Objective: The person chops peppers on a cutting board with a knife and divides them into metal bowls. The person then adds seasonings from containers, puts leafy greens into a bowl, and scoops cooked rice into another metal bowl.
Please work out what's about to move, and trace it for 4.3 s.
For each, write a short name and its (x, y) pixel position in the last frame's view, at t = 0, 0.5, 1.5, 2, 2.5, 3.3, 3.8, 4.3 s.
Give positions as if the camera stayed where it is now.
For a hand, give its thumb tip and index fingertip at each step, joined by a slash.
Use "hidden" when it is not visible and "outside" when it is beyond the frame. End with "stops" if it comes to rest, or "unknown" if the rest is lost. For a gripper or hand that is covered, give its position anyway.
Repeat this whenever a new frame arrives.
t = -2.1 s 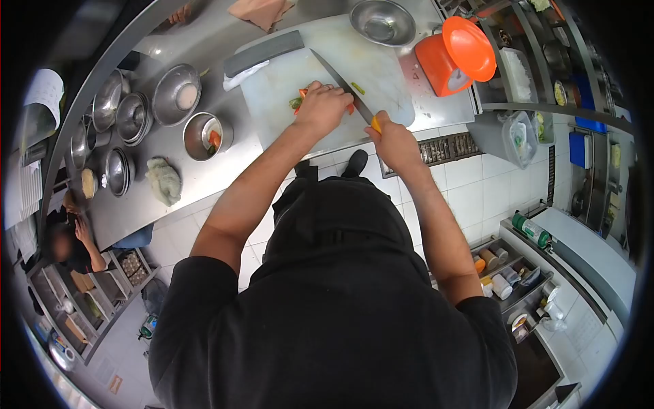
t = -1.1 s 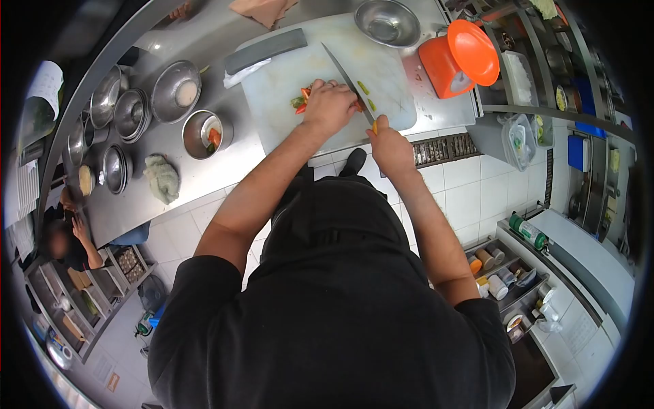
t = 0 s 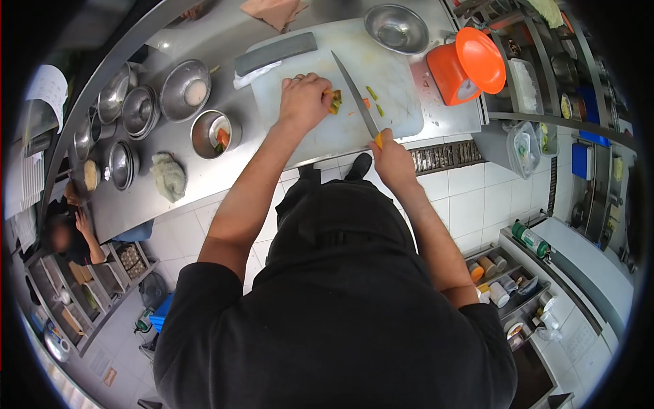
chef's knife with yellow handle: (362, 106) (370, 105) (356, 91) (356, 89) (354, 86) (366, 101) (368, 101) (356, 97)
red and green pepper pieces: (332, 100) (337, 96) (348, 100) (348, 100) (348, 98) (333, 106) (351, 105) (353, 105)
left hand: (326, 97)/(327, 90) (353, 104)/(352, 98) (347, 102)/(347, 96) (348, 99)/(349, 94) (349, 97)/(350, 96) (322, 109)/(326, 101) (348, 114)/(347, 106) (352, 113)/(348, 103)
right hand: (372, 144)/(385, 141) (382, 142)/(395, 137) (367, 129)/(380, 121) (366, 126)/(379, 121) (363, 123)/(376, 115) (372, 136)/(385, 133) (376, 137)/(389, 134) (367, 134)/(381, 129)

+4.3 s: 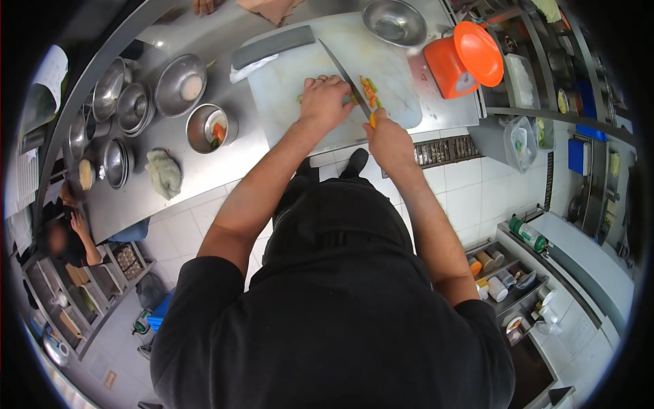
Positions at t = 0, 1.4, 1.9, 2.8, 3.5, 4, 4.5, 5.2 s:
chef's knife with yellow handle: (355, 89) (365, 93) (359, 94) (340, 79) (357, 96) (362, 95) (354, 83) (358, 88)
red and green pepper pieces: (352, 97) (323, 93) (341, 99) (342, 99) (343, 101) (355, 96) (355, 95) (336, 97)
left hand: (350, 106)/(346, 96) (312, 95)/(313, 85) (332, 99)/(335, 90) (336, 100)/(335, 94) (337, 109)/(340, 103) (351, 105)/(353, 102) (351, 106)/(352, 104) (329, 96)/(331, 91)
right hand: (366, 126)/(380, 121) (376, 128)/(390, 125) (369, 130)/(382, 128) (347, 117)/(361, 114) (363, 131)/(378, 129) (370, 133)/(384, 130) (362, 118)/(376, 110) unknown

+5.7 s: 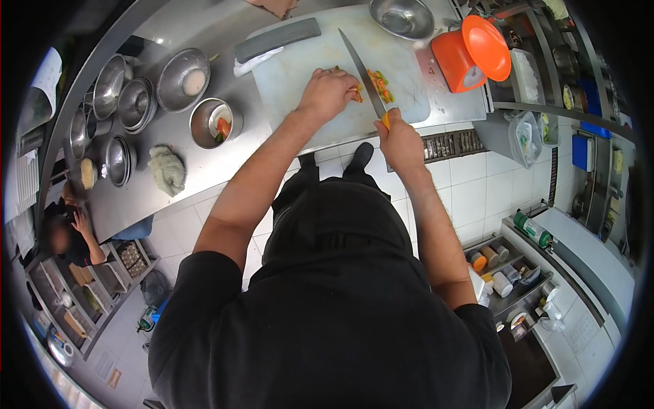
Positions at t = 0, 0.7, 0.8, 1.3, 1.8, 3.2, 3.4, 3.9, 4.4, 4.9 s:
chef's knife with yellow handle: (369, 85) (355, 86) (352, 79) (348, 77) (354, 84) (352, 77) (349, 75) (352, 76) (367, 85) (354, 82)
red and green pepper pieces: (356, 90) (355, 89) (353, 90) (352, 87) (339, 85) (360, 82) (359, 83) (354, 85) (360, 86) (367, 84)
left hand: (351, 91)/(355, 86) (345, 94)/(347, 89) (346, 93)/(346, 91) (341, 94)/(345, 90) (325, 75)/(329, 70) (339, 81)/(341, 77) (338, 81)/(341, 78) (322, 84)/(325, 76) (334, 85)/(337, 82) (341, 80)/(343, 82)
right hand: (378, 124)/(392, 122) (366, 129)/(379, 124) (362, 120)/(375, 116) (354, 116)/(370, 108) (359, 122)/(375, 119) (362, 116)/(377, 110) (358, 117)/(373, 106) (362, 115)/(377, 104) (374, 123)/(389, 118) (367, 120)/(381, 113)

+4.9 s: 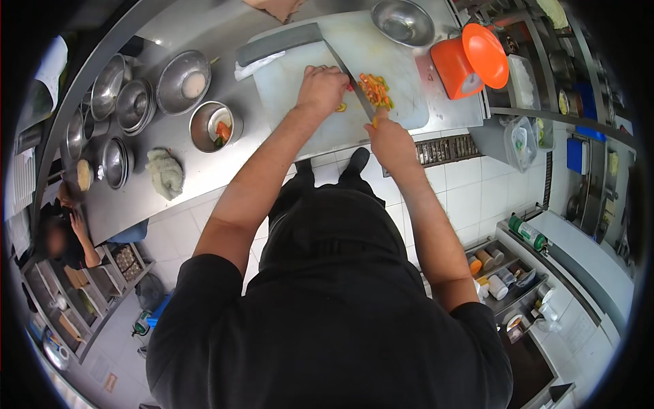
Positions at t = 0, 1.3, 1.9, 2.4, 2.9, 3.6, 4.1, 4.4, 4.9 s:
chef's knife with yellow handle: (356, 88) (351, 99) (344, 94) (339, 86) (340, 104) (366, 99) (349, 96) stops
left hand: (342, 86)/(344, 88) (337, 107)/(341, 103) (336, 107)/(337, 105) (336, 107)/(336, 107) (305, 101)/(304, 90) (332, 100)/(341, 93) stops
right hand: (367, 127)/(381, 120) (363, 138)/(377, 132) (355, 132)/(368, 127) (348, 127)/(363, 122) (351, 143)/(366, 139) (377, 137)/(391, 133) (367, 131)/(379, 122) (366, 129)/(378, 121) (365, 126)/(378, 115)

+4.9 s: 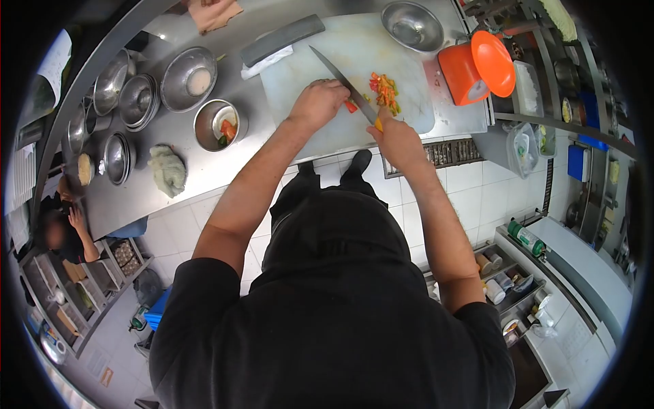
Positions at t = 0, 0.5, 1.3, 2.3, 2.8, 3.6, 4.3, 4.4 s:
chef's knife with yellow handle: (355, 94) (357, 92) (350, 99) (385, 100) (388, 125) (405, 119) (411, 108) (409, 106)
red and green pepper pieces: (383, 92) (383, 92) (383, 92) (388, 95) (388, 100) stops
left hand: (342, 99)/(344, 95) (340, 100)/(345, 95) (345, 110)/(345, 109) (388, 109)/(388, 80) (403, 84)/(406, 61) (393, 120)/(395, 102) (391, 121)/(404, 102) (389, 118)/(399, 100)
right hand: (372, 130)/(384, 119) (374, 127)/(386, 116) (366, 135)/(379, 129) (406, 130)/(414, 122) (410, 155)/(414, 145) (406, 160)/(416, 159) (419, 146)/(427, 144) (416, 142)/(425, 140)

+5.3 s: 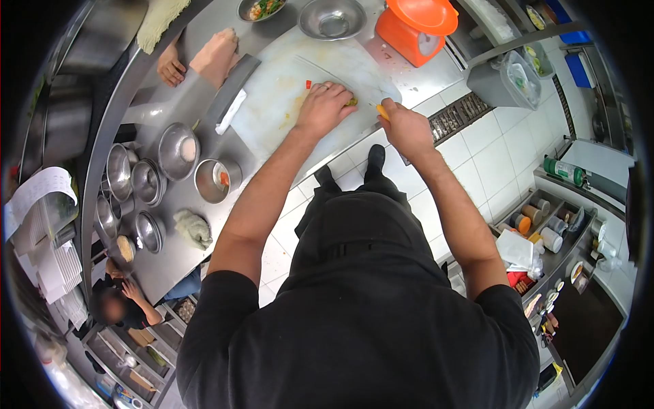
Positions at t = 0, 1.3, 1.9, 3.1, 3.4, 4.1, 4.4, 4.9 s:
chef's knife with yellow handle: (353, 92) (338, 84) (335, 82) (335, 81) (335, 86) (334, 99) (328, 90) (334, 91)
left hand: (354, 108)/(348, 100) (347, 104)/(342, 97) (345, 104)/(341, 96) (318, 95)/(313, 86) (318, 95)/(320, 91) (328, 109)/(328, 102) stops
right hand: (382, 119)/(389, 111) (360, 115)/(371, 111) (357, 112)/(368, 107) (354, 110)/(365, 102) (357, 117)/(368, 108) (359, 131)/(369, 125) (353, 118)/(364, 111) (359, 125)/(371, 118)

